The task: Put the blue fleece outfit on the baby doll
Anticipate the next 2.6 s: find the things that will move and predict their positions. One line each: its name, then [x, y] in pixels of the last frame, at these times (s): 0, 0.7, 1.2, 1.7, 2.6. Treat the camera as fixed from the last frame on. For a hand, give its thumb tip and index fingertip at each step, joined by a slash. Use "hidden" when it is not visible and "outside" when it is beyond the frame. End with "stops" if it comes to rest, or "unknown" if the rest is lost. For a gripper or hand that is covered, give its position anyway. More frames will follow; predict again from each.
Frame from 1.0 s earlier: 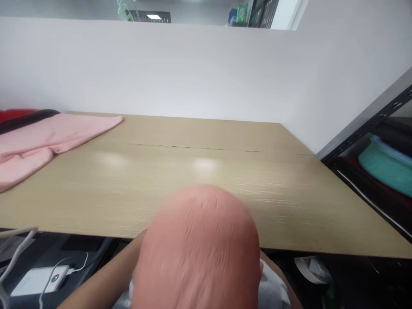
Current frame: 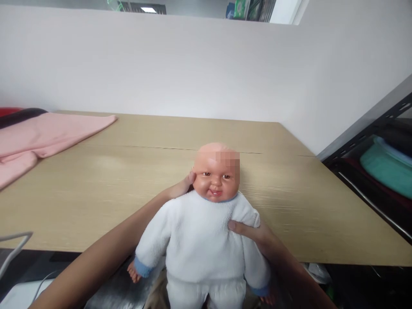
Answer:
baby doll in white clothes: [206, 257] [205, 197] [205, 172] [204, 166] [204, 165]
left hand: [191, 169]/[214, 177] [197, 137]/[212, 148] unknown
right hand: [227, 221]/[222, 198] [217, 168]/[214, 168] [224, 152]/[221, 153] [227, 152]/[228, 147] [227, 153]/[228, 149]

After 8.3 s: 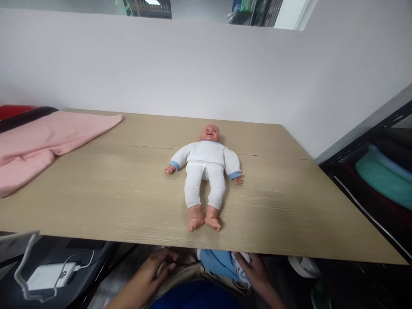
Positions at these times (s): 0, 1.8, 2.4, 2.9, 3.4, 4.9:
blue fleece outfit: [222, 264] [197, 210] [209, 199] [213, 196] [212, 203] [209, 221]
left hand: [172, 265]/[178, 255] [207, 174]/[199, 180] [205, 165]/[204, 170] [201, 164]/[203, 171] [192, 210]/[200, 203] [192, 207]/[188, 205]
right hand: [231, 247]/[230, 247] [218, 204]/[225, 202] [212, 198]/[202, 174] [213, 205]/[201, 178] [212, 188]/[202, 177] [201, 210]/[195, 198]

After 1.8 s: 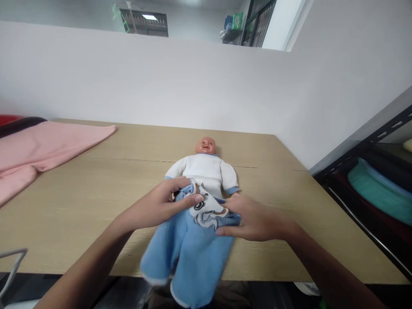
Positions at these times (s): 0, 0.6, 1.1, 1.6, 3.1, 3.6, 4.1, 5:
blue fleece outfit: [193, 240] [205, 225] [210, 220] [210, 229] [206, 247] [200, 249] [197, 249] [208, 229]
left hand: [203, 200]/[195, 204] [201, 188]/[200, 190] [196, 187]/[199, 191] [187, 244]/[197, 229] [187, 232]/[183, 227] [185, 241]/[179, 244] [187, 243]/[185, 234] [178, 223]/[181, 209]
right hand: [216, 231]/[223, 226] [209, 224]/[198, 194] [210, 233]/[197, 198] [209, 213]/[198, 196] [197, 236]/[190, 221] unknown

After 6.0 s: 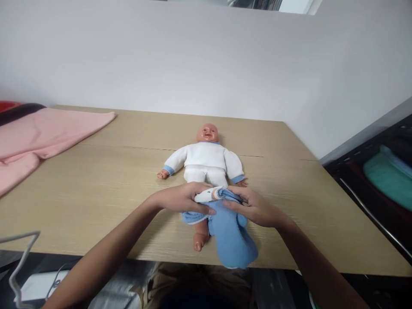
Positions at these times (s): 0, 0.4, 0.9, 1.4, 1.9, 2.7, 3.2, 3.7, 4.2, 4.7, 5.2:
blue fleece outfit: [222, 221] [223, 225] [216, 235] [216, 225] [221, 215] [224, 228] [224, 227] [220, 227] [218, 230] [217, 218] [217, 214]
left hand: [215, 215]/[217, 208] [216, 225]/[221, 222] [218, 216]/[222, 213] [209, 219]/[215, 214] [221, 210]/[228, 205] [207, 222]/[216, 211] [210, 226]/[216, 207] [210, 225]/[219, 204] [211, 229]/[220, 210] [205, 226]/[215, 208] [216, 218]/[209, 210]
right hand: [222, 200]/[221, 203] [236, 207]/[221, 199] [235, 257]/[235, 243] [234, 261]/[221, 242] [235, 240]/[228, 223] [228, 239]/[230, 226] [238, 229]/[235, 221] [226, 228]/[226, 215] [226, 242]/[224, 220] [231, 227]/[231, 213] [229, 225]/[225, 208]

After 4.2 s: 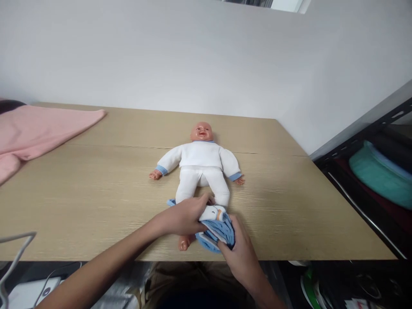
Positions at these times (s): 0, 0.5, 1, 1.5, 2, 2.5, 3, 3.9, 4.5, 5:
blue fleece outfit: [214, 227] [214, 215] [213, 211] [203, 207] [203, 201] [204, 191] [206, 181] [206, 183] [208, 180] [206, 178]
left hand: [208, 226]/[216, 207] [202, 223]/[211, 205] [212, 215]/[205, 208] [178, 211]/[177, 206] [183, 194]/[182, 192] [185, 180]/[184, 179] [187, 156]/[187, 161] [190, 162]/[191, 163] [187, 155]/[193, 155] [197, 151]/[195, 156]
right hand: [223, 238]/[220, 217] [227, 223]/[227, 209] [225, 221]/[221, 204] [225, 190]/[225, 193] [216, 180]/[218, 180] [216, 165]/[218, 166] [217, 155]/[220, 157] [220, 158]/[217, 163] [226, 155]/[221, 156] [217, 153]/[220, 157]

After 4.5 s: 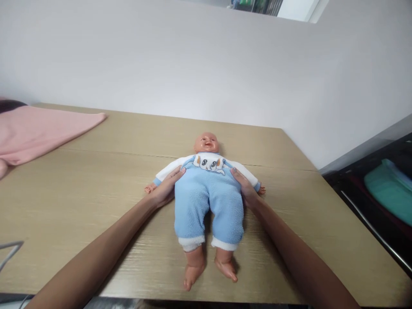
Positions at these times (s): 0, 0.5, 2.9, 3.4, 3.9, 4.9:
baby doll in white clothes: [209, 183] [206, 182] [203, 178] [200, 179] [202, 180] [203, 184]
blue fleece outfit: [209, 196] [206, 195] [202, 193] [197, 195] [200, 193] [202, 198]
left hand: [187, 168]/[193, 166] [198, 165]/[196, 168] unknown
right hand: [229, 168]/[224, 168] [220, 167]/[223, 171] [224, 179]/[221, 174] [223, 181]/[217, 177] [227, 180]/[222, 174] [230, 173]/[231, 179]

